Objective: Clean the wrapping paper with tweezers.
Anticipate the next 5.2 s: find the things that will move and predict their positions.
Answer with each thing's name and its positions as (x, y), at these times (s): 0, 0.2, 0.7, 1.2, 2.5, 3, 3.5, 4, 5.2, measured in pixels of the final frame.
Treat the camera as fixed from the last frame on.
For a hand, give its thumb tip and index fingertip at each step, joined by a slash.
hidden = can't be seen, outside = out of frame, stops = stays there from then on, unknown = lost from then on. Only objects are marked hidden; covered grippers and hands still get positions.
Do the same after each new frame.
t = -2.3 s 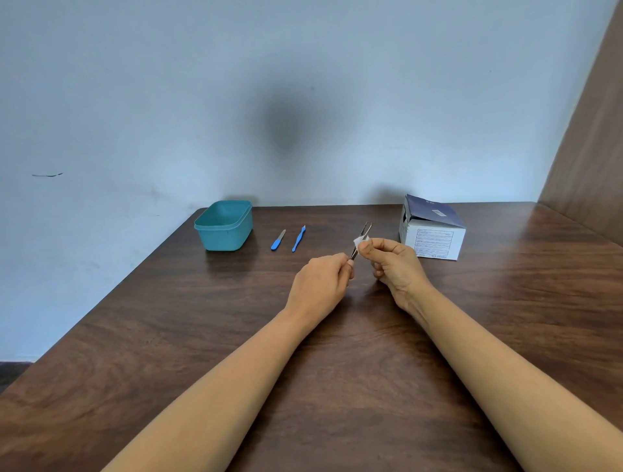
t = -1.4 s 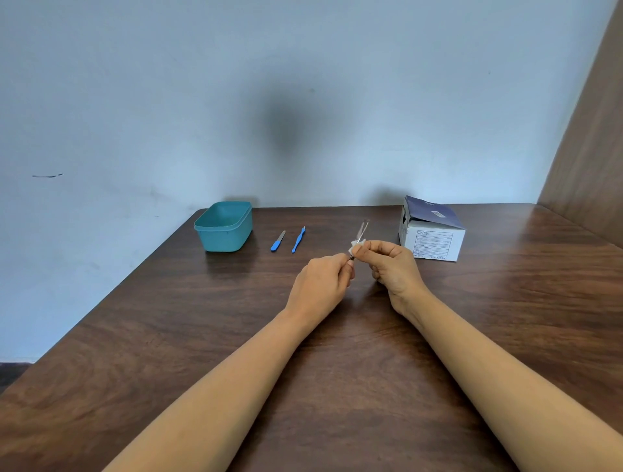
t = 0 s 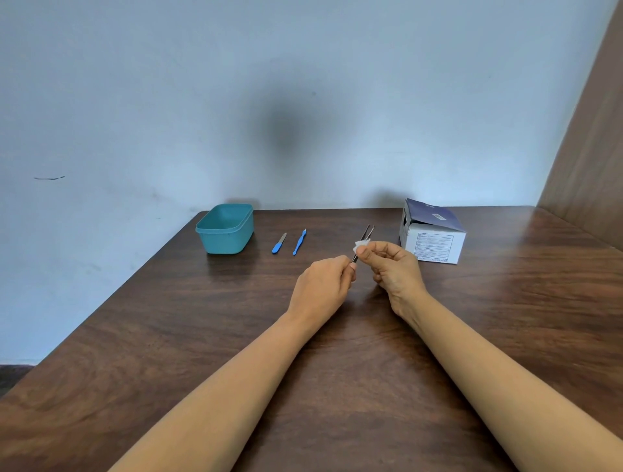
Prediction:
metal tweezers: (362, 245) (362, 245) (356, 242) (366, 248) (357, 234) (355, 238) (359, 242) (343, 250) (337, 245)
small white wipe: (361, 246) (361, 247) (351, 257) (366, 242) (354, 248) (349, 252) (359, 252) (346, 264) (347, 263)
left hand: (351, 262)/(350, 279) (351, 263)/(350, 278) (352, 261)/(348, 275) (358, 265)/(350, 279) (349, 253)/(355, 271) (351, 258)/(356, 274) (343, 246)/(353, 271) (336, 246)/(351, 250) (336, 244)/(345, 250)
right hand: (355, 247)/(362, 246) (356, 247)/(360, 248) (351, 260)/(350, 262) (363, 240)/(364, 248) (356, 249)/(356, 248) (351, 251)/(347, 255) (358, 244)/(355, 266) (344, 256)/(341, 276) (341, 256)/(344, 273)

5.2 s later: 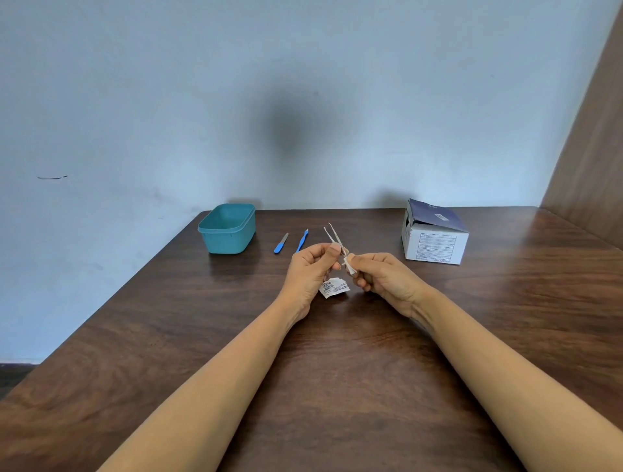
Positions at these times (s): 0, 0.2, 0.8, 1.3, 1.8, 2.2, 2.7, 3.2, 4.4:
metal tweezers: (340, 245) (342, 246) (342, 244) (335, 240) (344, 244) (336, 238) (339, 238) (337, 239) (366, 240)
small white wipe: (349, 264) (350, 262) (349, 264) (348, 263) (350, 261) (347, 264) (349, 262) (342, 258) (362, 240)
left hand: (339, 245)/(347, 251) (343, 247)/(350, 252) (342, 247)/(350, 252) (335, 241)/(342, 246) (343, 249)/(349, 253) (337, 240)/(344, 244) (340, 241)/(346, 244) (338, 241)/(342, 248) (357, 258)/(363, 266)
right hand: (344, 257)/(347, 274) (345, 252)/(343, 272) (345, 257)/(349, 270) (343, 258)/(346, 268) (345, 251)/(346, 267) (343, 257)/(338, 270) (343, 254)/(342, 267) (343, 255)/(340, 260) (365, 239)/(359, 242)

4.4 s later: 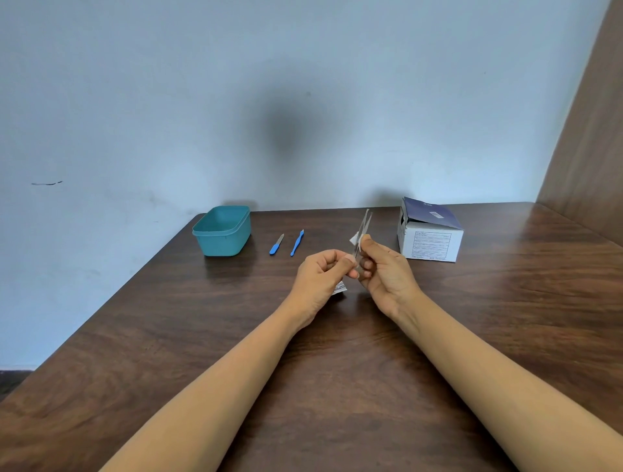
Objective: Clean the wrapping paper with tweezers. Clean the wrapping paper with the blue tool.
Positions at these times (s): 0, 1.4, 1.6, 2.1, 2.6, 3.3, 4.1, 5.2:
metal tweezers: (360, 239) (355, 233) (357, 233) (360, 245) (366, 253) (321, 226) (212, 205) (230, 230)
small white wipe: (356, 239) (360, 239) (356, 239) (356, 247) (379, 238) (377, 237) (343, 227) (342, 227)
left hand: (351, 257)/(358, 266) (339, 251)/(336, 262) (338, 253)/(335, 260) (339, 260)/(338, 269) (345, 265)/(341, 273) (310, 246)/(312, 257) (190, 205)/(191, 212) (215, 220)/(215, 215)
right hand: (359, 238)/(353, 242) (362, 236)/(361, 239) (358, 238)/(356, 241) (356, 240)/(359, 251) (378, 233)/(383, 243) (378, 235)/(378, 241) (343, 224)/(343, 230) (342, 223)/(342, 229)

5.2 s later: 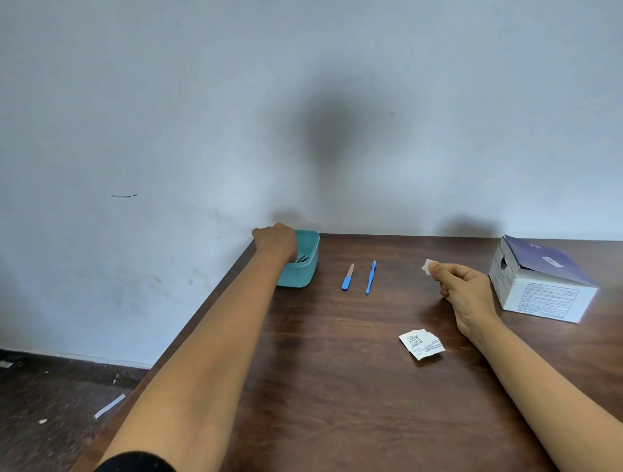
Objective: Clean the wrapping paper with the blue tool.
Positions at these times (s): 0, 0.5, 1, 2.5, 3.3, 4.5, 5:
small white wipe: (428, 267) (429, 264) (430, 263) (478, 313) (478, 306) stops
slim blue cuticle tool: (371, 277) (371, 277) hidden (453, 329) (449, 322) (453, 329) (453, 329)
left hand: (285, 247)/(284, 241) (351, 242)/(346, 249) (367, 271)/(363, 265) (430, 341)/(433, 359) (430, 335)/(427, 350) (433, 335)/(432, 345) (432, 336)/(438, 351)
right hand: (429, 263)/(429, 269) (430, 261)/(430, 268) (432, 260)/(431, 268) (480, 315)/(476, 314) (479, 308)/(477, 305) (470, 310)/(469, 313) (470, 306)/(470, 314)

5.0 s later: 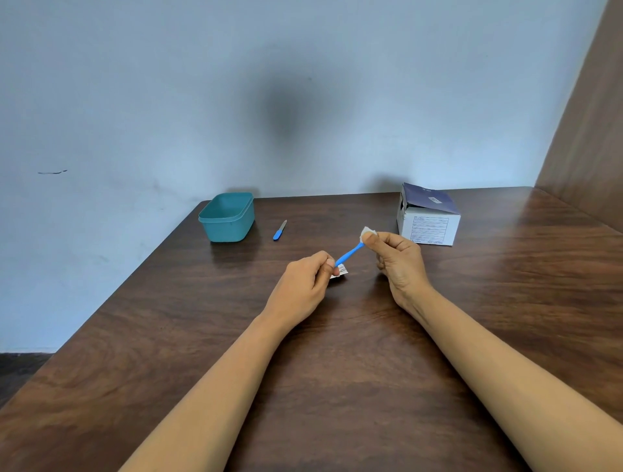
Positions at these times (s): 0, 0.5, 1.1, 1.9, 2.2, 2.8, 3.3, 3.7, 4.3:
small white wipe: (367, 234) (369, 233) (374, 229) (358, 235) (360, 239) (362, 238) (361, 239) (355, 238) (352, 239)
left hand: (331, 258)/(338, 270) (333, 259)/(340, 269) (330, 260)/(338, 273) (335, 262)/(342, 272) (340, 264)/(345, 274) stops
right hand: (362, 234)/(362, 239) (366, 232)/(363, 240) (373, 230)/(372, 227) (357, 235)/(352, 235) (356, 236)/(355, 239) (358, 236)/(358, 236) (356, 237)/(356, 241) (352, 241)/(346, 237) (349, 240)/(342, 241)

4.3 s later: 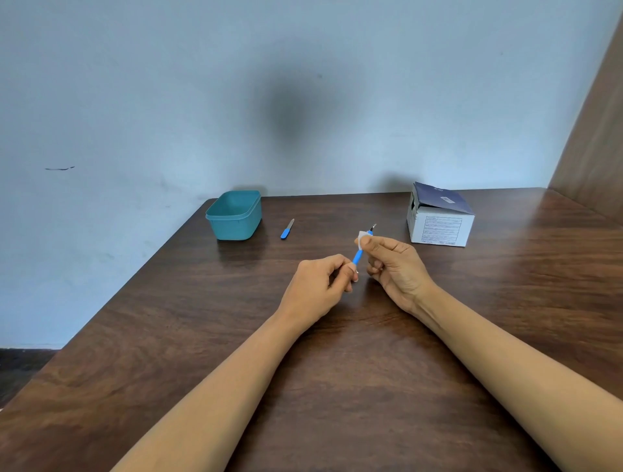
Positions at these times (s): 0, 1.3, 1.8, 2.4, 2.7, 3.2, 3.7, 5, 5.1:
small white wipe: (363, 238) (373, 237) (373, 236) (354, 246) (358, 243) (382, 232) (358, 244) (351, 251) (352, 249)
slim blue cuticle tool: (359, 254) (366, 255) (365, 253) (358, 249) (361, 245) (372, 252) (361, 246) (361, 239) (362, 237)
left hand: (349, 264)/(356, 277) (364, 266)/(353, 276) (363, 267)/(352, 274) (358, 266)/(346, 273) (360, 262)/(351, 268) (360, 264)/(359, 271) (356, 264)/(352, 269) stops
right hand: (360, 239)/(353, 240) (370, 235)/(368, 236) (371, 233)/(367, 232) (356, 245)/(349, 247) (357, 242)/(351, 244) (381, 228)/(379, 231) (354, 244)/(351, 248) (349, 250)/(347, 259) (350, 247)/(347, 256)

